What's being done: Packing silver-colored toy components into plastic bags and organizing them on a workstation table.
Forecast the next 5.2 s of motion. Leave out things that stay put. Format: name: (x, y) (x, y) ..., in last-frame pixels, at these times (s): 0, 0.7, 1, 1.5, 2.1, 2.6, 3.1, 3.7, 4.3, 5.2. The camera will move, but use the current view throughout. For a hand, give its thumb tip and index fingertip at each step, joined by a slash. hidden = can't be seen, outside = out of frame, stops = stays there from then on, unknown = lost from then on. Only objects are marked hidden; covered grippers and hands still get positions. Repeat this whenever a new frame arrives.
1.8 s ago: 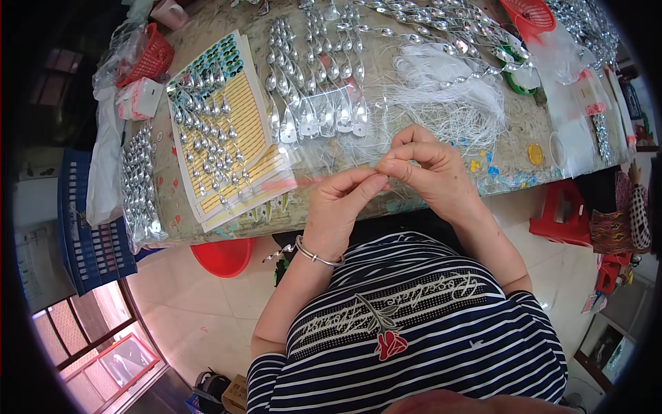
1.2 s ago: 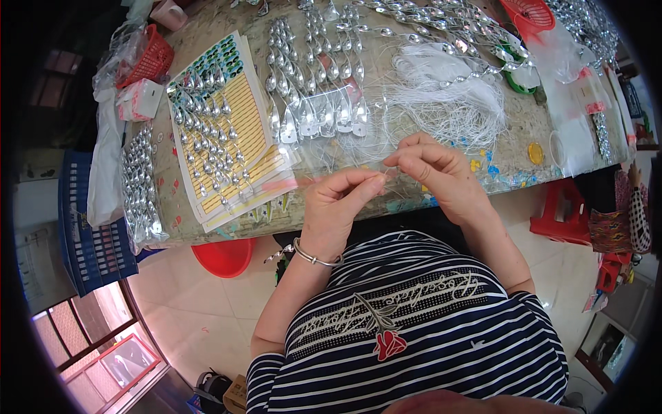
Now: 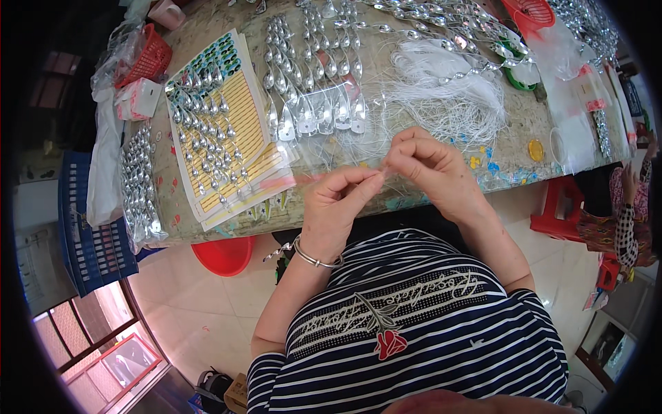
thin white string: (385, 171) (390, 177) (391, 177) (377, 170) (371, 175) (373, 180) (365, 175) (367, 182) (371, 179) (404, 184)
left hand: (375, 184)/(376, 175) (380, 191)/(383, 181) (367, 193)/(371, 184) (366, 188)/(369, 180) (361, 182)/(363, 177) (370, 191)/(370, 190) (364, 187)/(363, 186) (368, 193)/(368, 189) (365, 190)/(366, 186) (371, 207)/(374, 202)
right hand: (395, 161)/(386, 162) (399, 171)/(402, 166) (417, 160)/(417, 168) (393, 177)/(390, 174) (382, 183)/(382, 175) (372, 174)/(370, 171) (382, 181)/(377, 172) (384, 189)/(374, 178) (384, 184)/(375, 177) (424, 123)/(421, 138)

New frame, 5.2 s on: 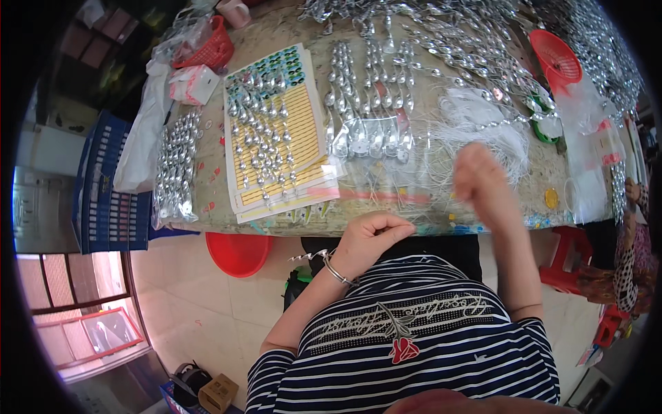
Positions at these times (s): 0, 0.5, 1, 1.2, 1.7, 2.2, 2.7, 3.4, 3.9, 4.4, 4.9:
silver spiral rod: (312, 256) (383, 246) (288, 139) (281, 137) (311, 102) stops
silver spiral rod: hidden hidden (458, 78) (458, 78) (458, 80) (507, 36) (380, 184) (372, 165) (389, 165) (375, 166) (383, 144)
thin white string: hidden hidden hidden hidden hidden hidden hidden (439, 152) (459, 147) (409, 176) (430, 175)
left hand: (404, 227)/(407, 224) (388, 255)/(394, 240) (289, 187)/(296, 185) (274, 140)/(273, 128) (292, 138)/(278, 118) (326, 152)/(327, 137) (285, 129)/(301, 106) (375, 176)/(375, 155) (405, 178)/(405, 160) (403, 173)/(404, 171) (381, 164)/(389, 153)
right hand: (461, 160)/(457, 172) (497, 134)/(491, 146) (462, 155)/(448, 152) (461, 161)/(448, 157) (447, 82)/(445, 74) (510, 26)/(505, 23) (428, 190)/(419, 170) (442, 153)/(446, 151) (464, 147)/(467, 151) (426, 171)/(415, 158) (438, 179)/(436, 178)

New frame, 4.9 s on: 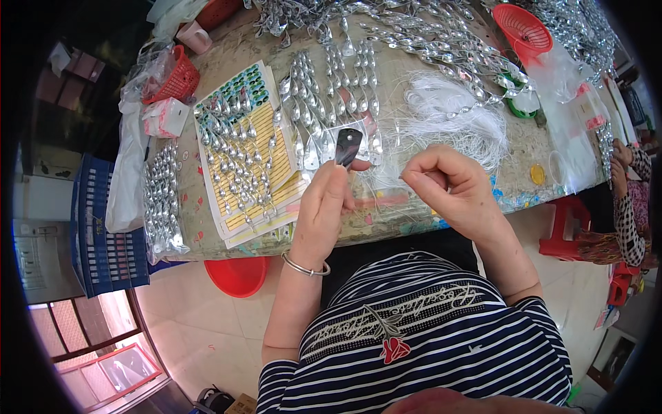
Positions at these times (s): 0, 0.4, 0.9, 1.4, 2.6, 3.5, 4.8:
silver spiral rod: (344, 155) (365, 165) (360, 167) (362, 169) (359, 172) (358, 177) (380, 214)
thin white string: (399, 178) (392, 167) (386, 173) hidden hidden (382, 179) (371, 201)
left hand: (349, 174)/(357, 161) (365, 190)/(366, 161) (362, 193)/(358, 159) (365, 198)/(358, 162) (362, 197)/(354, 163) (362, 200)/(353, 164) (379, 222)/(386, 200)
right hand: (408, 181)/(406, 179) (402, 172)/(403, 169) (395, 176)/(399, 174) unknown

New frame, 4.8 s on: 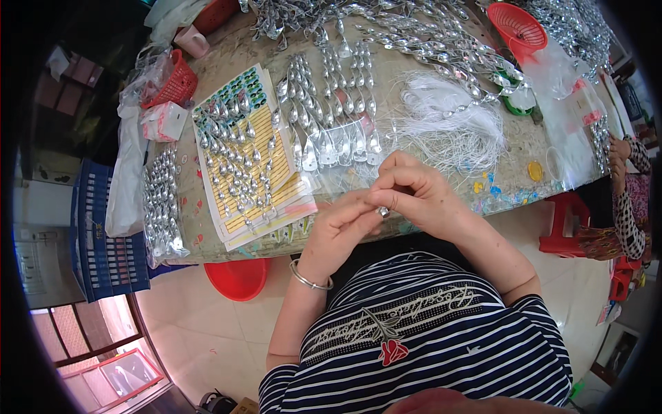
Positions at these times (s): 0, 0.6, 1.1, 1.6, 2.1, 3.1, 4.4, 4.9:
silver spiral rod: (379, 212) (325, 231) (298, 268) stops
thin white string: (369, 200) (393, 188) (378, 195) (392, 190) (389, 195) (378, 192) (386, 206) (382, 204)
left hand: (378, 220)/(384, 199) (329, 219)/(334, 211) (373, 204)/(380, 198) (375, 209)/(382, 202) (373, 208)/(383, 203) (371, 208)/(375, 200) (377, 216)/(380, 210) (375, 214)/(378, 210)
right hand: (376, 198)/(375, 198) (449, 173)/(445, 168) (390, 192)/(385, 190) (402, 169)/(397, 171) (395, 170)/(385, 175) (391, 187)/(382, 186) (393, 202)/(390, 203) (398, 201)/(388, 196)

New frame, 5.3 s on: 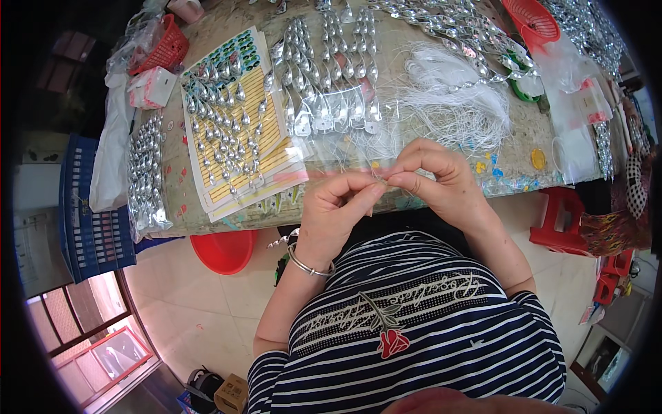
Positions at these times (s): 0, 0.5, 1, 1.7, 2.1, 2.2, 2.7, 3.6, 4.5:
thin white string: (385, 180) (390, 180) (374, 176) (371, 175) (374, 176) (373, 177) (370, 178) (370, 178) (376, 182)
left hand: (377, 190)/(380, 187) (364, 192)/(366, 187) (368, 187)/(372, 182) (363, 185)/(365, 178) (368, 188)/(369, 190) (369, 189)/(370, 190) (364, 188)/(365, 187) (364, 189)/(367, 187) (371, 200)/(374, 192)
right hand: (395, 184)/(390, 177) (416, 174)/(418, 173) (385, 195)/(385, 186) (384, 191)/(383, 180) (379, 174)/(378, 174) (376, 173)/(376, 173) (387, 178)/(379, 171) (381, 184)/(380, 179) (390, 166)/(384, 175)

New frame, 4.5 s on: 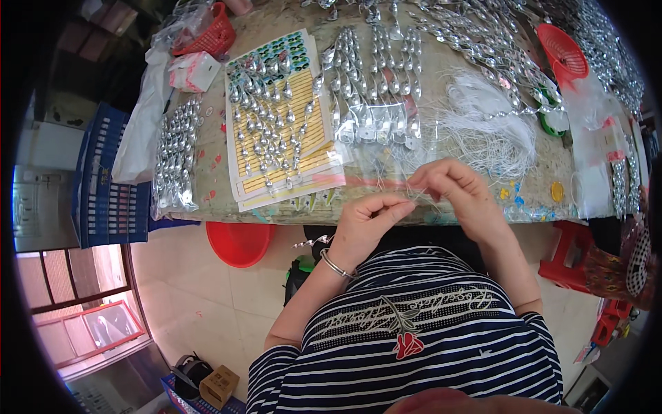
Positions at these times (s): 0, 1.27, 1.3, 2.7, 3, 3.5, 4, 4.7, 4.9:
silver spiral rod: (313, 241) (328, 191) (318, 174) hidden hidden hidden hidden hidden hidden
silver spiral rod: (514, 113) hidden hidden (537, 115) (550, 88) (514, 36) (494, 13) (405, 166) (334, 194)
left hand: (404, 210)/(408, 203) (326, 214)/(334, 211) (316, 199)/(323, 200) (341, 148)/(344, 134) (349, 151)/(356, 139) (364, 153)/(370, 143) (374, 157)/(382, 147) (298, 126)/(308, 111) (233, 124)/(250, 109)
right hand: (429, 180)/(422, 188) (480, 104)/(466, 109) (475, 106)/(461, 108) (523, 91)/(523, 87) (542, 71)/(539, 67) (513, 31)/(507, 23) (502, 8)/(497, 12) (426, 164)/(419, 146) (467, 145)/(463, 137)

